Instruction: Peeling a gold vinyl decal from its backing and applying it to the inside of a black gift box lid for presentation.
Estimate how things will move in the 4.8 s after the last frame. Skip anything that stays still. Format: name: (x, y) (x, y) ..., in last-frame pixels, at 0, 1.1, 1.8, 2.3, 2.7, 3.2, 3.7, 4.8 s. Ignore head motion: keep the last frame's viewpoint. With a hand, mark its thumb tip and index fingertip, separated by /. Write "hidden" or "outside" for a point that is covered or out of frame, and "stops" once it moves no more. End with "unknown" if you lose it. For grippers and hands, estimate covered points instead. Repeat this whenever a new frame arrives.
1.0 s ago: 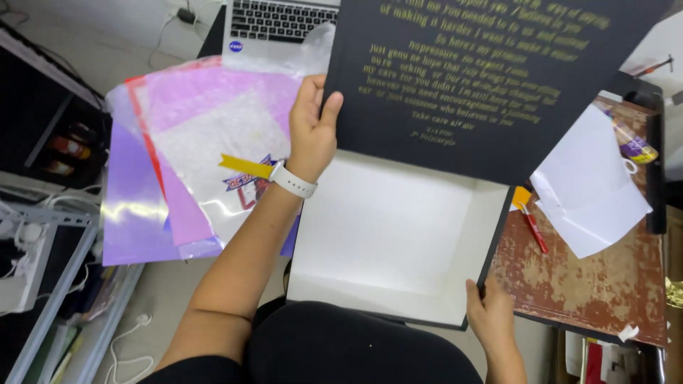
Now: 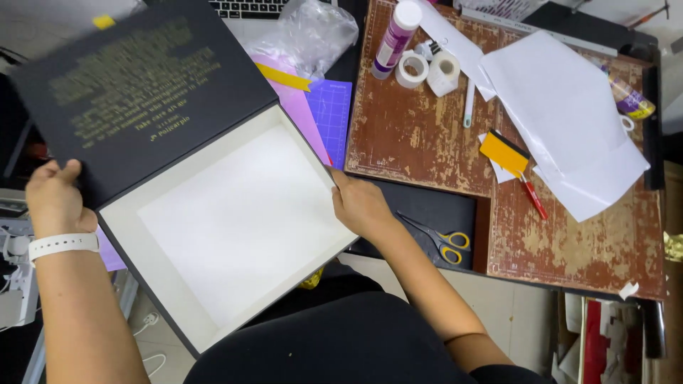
black gift box with gold-lettered lid: (192, 171) (209, 184) (186, 169) (186, 168) (190, 166) (192, 166) (185, 163) (186, 163)
left hand: (75, 162)/(70, 163) (80, 233)/(85, 227) (63, 169)/(35, 154) (70, 166)/(38, 149) (75, 166)/(43, 149) (75, 164)/(43, 148) (76, 170)/(39, 152) (78, 170)/(55, 155)
right hand: (337, 189)/(329, 166) (333, 207)/(333, 183) (329, 196)/(333, 166) (203, 124)/(172, 108) (204, 112)/(180, 101) (206, 117)/(183, 109) (218, 109)/(189, 97) (113, 166)/(68, 121)

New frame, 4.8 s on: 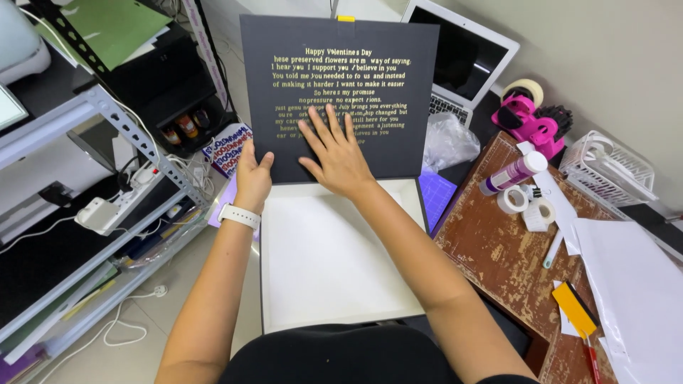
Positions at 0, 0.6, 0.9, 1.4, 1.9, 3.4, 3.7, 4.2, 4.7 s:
left hand: (273, 151)/(270, 136) (273, 155)/(268, 135) (272, 155)/(270, 140) (271, 156)/(269, 144) stops
right hand: (298, 160)/(298, 122) (412, 231)/(422, 202) (425, 241)/(432, 215) (426, 237)/(429, 222) stops

